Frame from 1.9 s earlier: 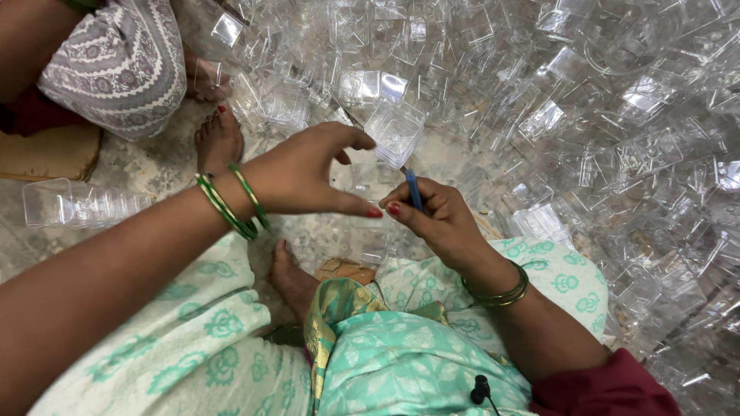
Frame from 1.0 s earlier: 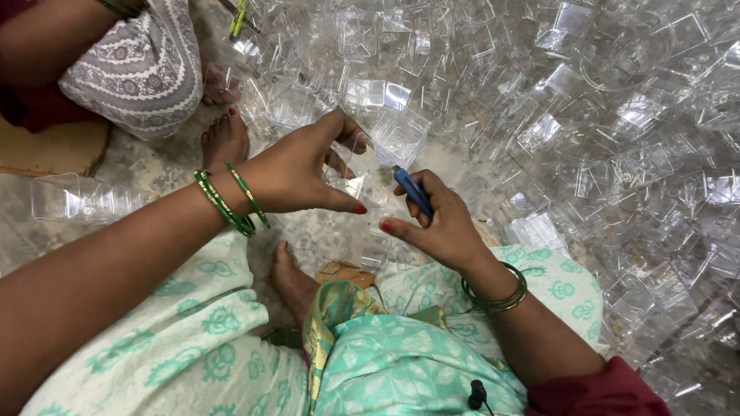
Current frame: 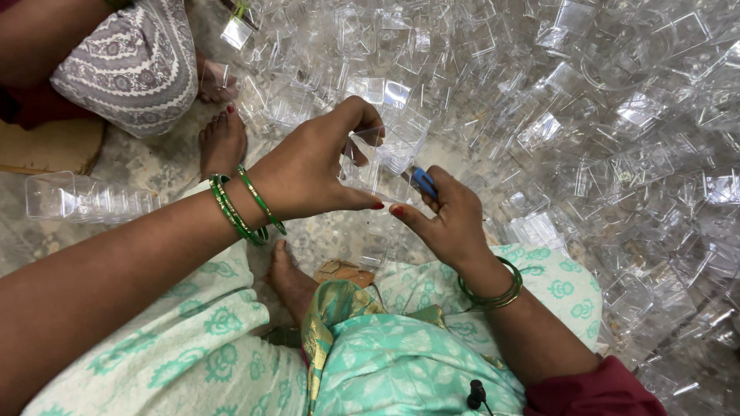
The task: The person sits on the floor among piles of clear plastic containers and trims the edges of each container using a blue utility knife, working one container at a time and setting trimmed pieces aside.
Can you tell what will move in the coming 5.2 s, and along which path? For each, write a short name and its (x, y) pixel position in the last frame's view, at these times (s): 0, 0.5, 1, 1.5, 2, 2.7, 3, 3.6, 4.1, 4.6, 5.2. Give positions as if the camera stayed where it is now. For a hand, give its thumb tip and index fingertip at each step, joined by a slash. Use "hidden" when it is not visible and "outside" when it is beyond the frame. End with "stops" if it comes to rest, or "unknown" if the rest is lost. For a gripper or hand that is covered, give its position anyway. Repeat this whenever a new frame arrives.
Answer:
blue utility knife: (424, 184) (424, 187) (420, 196) (425, 188) (418, 192) (427, 198) (422, 182) (429, 190) (428, 188) (431, 188) (432, 198)
small clear plastic container: (376, 169) (378, 167) (379, 163) (378, 164) (375, 177) (382, 158) (388, 147) (407, 166) (403, 149) (394, 198) (390, 190)
left hand: (379, 209)/(375, 131) (385, 209)/(376, 129) (385, 203)/(373, 123) (366, 208)/(361, 127) (379, 221)/(379, 132) (386, 198)/(379, 117) (380, 185)/(384, 97) (396, 162)/(422, 113) (398, 189)/(408, 104) (387, 236)/(408, 163) (385, 229)/(397, 156)
right hand: (391, 209)/(431, 204) (394, 205)/(435, 204) (399, 199)/(425, 213) (404, 195)/(432, 205) (393, 210)/(422, 207) (404, 196)/(428, 215) (399, 194)/(423, 202) (414, 198)/(419, 207) (420, 196)/(430, 213) (393, 240)/(435, 205) (404, 222)/(435, 215)

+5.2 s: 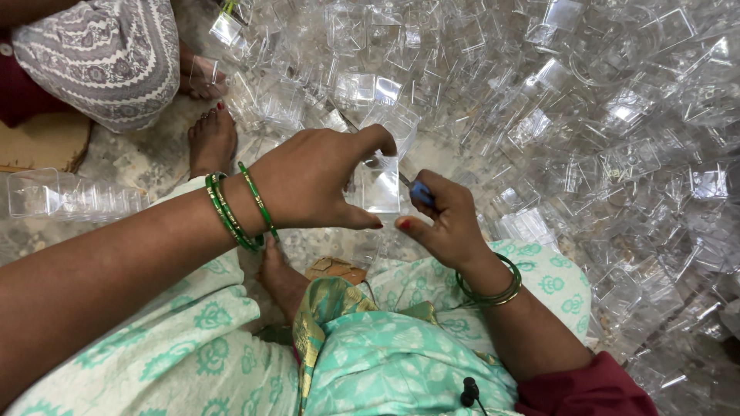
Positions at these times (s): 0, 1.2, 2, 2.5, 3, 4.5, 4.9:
blue utility knife: (421, 193) (449, 183) (432, 163) (366, 237) (385, 210) (461, 183) (444, 161)
small clear plastic container: (378, 185) (373, 158) hidden hidden hidden hidden hidden
clear square plastic container: hidden hidden hidden (369, 239) (369, 225) (381, 164) (374, 165)
left hand: (374, 223)/(385, 150) (373, 185)/(360, 134) (362, 140)/(348, 110) (357, 127)/(345, 99) (360, 131)/(344, 102) (375, 203)/(381, 130) (367, 204)/(383, 127)
right hand: (393, 217)/(424, 209) (422, 185)/(409, 185) (426, 161)/(429, 128) (359, 259)/(365, 229) (379, 248)/(376, 210) (432, 186)/(435, 165) (444, 169)/(432, 159)

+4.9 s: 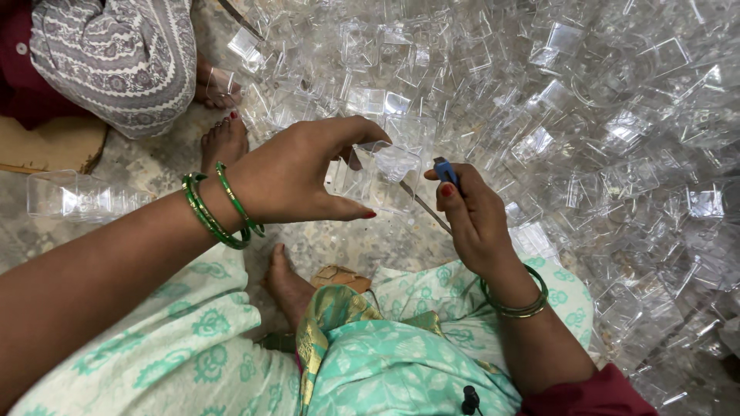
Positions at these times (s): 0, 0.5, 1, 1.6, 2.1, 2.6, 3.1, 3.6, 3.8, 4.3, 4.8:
blue utility knife: (446, 176) (440, 182) (443, 189) (425, 211) (435, 194) (430, 196) (417, 192) (419, 199) (421, 198) (434, 188) (421, 208)
clear square plastic container: (376, 178) (378, 175) (385, 190) (381, 177) (385, 191) (376, 182) (381, 181) (389, 163) (392, 161) (392, 162) (381, 167)
left hand: (367, 217)/(386, 140) (365, 214)/(383, 136) (369, 223)/(393, 147) (371, 213)/(389, 135) (370, 223)/(394, 149) (371, 221)/(364, 144) (379, 221)/(384, 139) (394, 203)/(389, 121) (393, 200)/(394, 114) (389, 203)/(377, 128) (379, 209)/(371, 131)
right hand: (446, 184)/(434, 173) (447, 195)/(432, 182) (394, 238)/(449, 205) (402, 218)/(432, 221) (393, 230)/(441, 212) (410, 202)/(432, 210) (390, 225)/(418, 210) (412, 203)/(402, 217) (414, 202)/(404, 214) (429, 190)/(428, 208) (416, 195)/(414, 212)

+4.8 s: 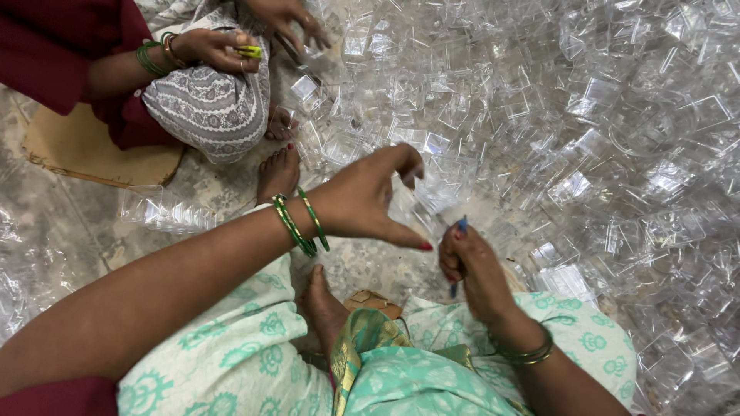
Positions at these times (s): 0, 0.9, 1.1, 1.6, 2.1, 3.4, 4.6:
blue utility knife: (458, 248) (387, 271) (407, 245) (475, 216) (464, 227) (476, 235) (468, 242)
clear square plastic container: (425, 208) (387, 167) (384, 160) (388, 172) (413, 198) (439, 209) (468, 217)
left hand: (422, 248)/(417, 175) (408, 202)/(379, 133) (408, 192)/(373, 124) (408, 212)/(388, 123) (407, 238)/(424, 165) (432, 241)/(449, 172) (451, 219)/(471, 175)
right hand: (454, 235)/(451, 252) (402, 297)/(386, 278) (424, 269)/(408, 254) (479, 231)/(468, 218) (476, 239)/(464, 228) (446, 241)/(478, 253) (460, 243)/(451, 261)

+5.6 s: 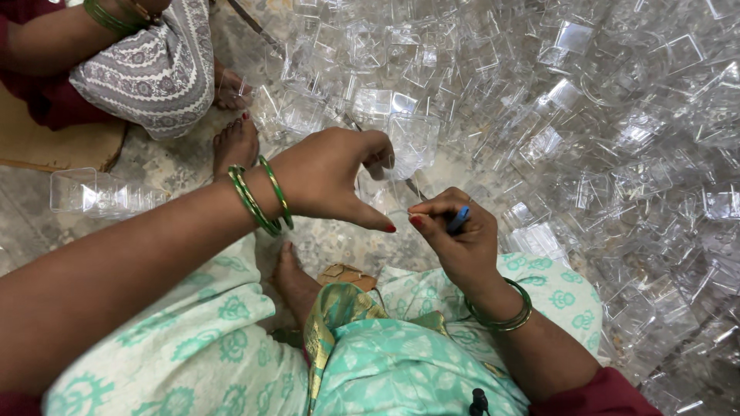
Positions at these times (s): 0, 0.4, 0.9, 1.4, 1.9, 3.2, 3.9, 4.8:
blue utility knife: (459, 218) (438, 219) (425, 230) (435, 224) (458, 199) (445, 210) (383, 231) (345, 168)
clear square plastic container: (391, 191) (364, 228) (344, 224) (356, 226) (377, 181) (382, 189) (369, 237) (323, 223)
left hand: (386, 229)/(385, 162) (393, 201)/(363, 210) (388, 186)/(353, 221) (387, 188)/(356, 213) (378, 212)/(381, 169) (378, 217)/(377, 154) (353, 198)/(336, 142) (336, 179)/(316, 134)
right hand: (415, 220)/(415, 214) (418, 213)/(417, 219) (410, 221)/(398, 227) (416, 220)/(405, 211) (426, 208)/(430, 194) (412, 213)/(428, 219) (374, 235)/(372, 225) (326, 179)/(331, 157)

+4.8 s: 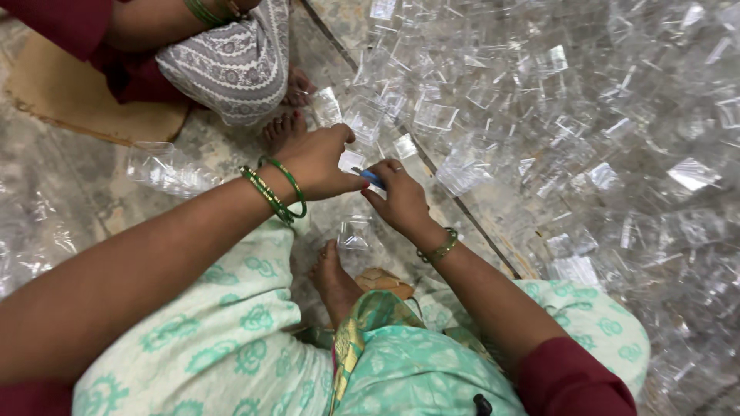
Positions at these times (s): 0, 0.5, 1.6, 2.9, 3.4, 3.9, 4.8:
blue utility knife: (372, 178) (376, 191) (474, 217) (488, 221) (473, 234) (481, 221) (494, 245)
clear plastic box: (353, 164) (351, 163) (415, 188) (451, 198) (463, 193) (488, 191) (513, 175)
left hand: (362, 188)/(347, 139) (354, 187)/(346, 142) (406, 226)/(429, 157) (430, 235)/(467, 158) (436, 225)/(483, 144) (479, 189)/(530, 149) (482, 204)/(522, 137)
right hand: (351, 187)/(359, 165) (353, 192)/(365, 158) (454, 244)/(463, 231) (447, 259)/(482, 238) (448, 229)/(465, 249) (450, 237)/(465, 229) (475, 269)/(471, 255)

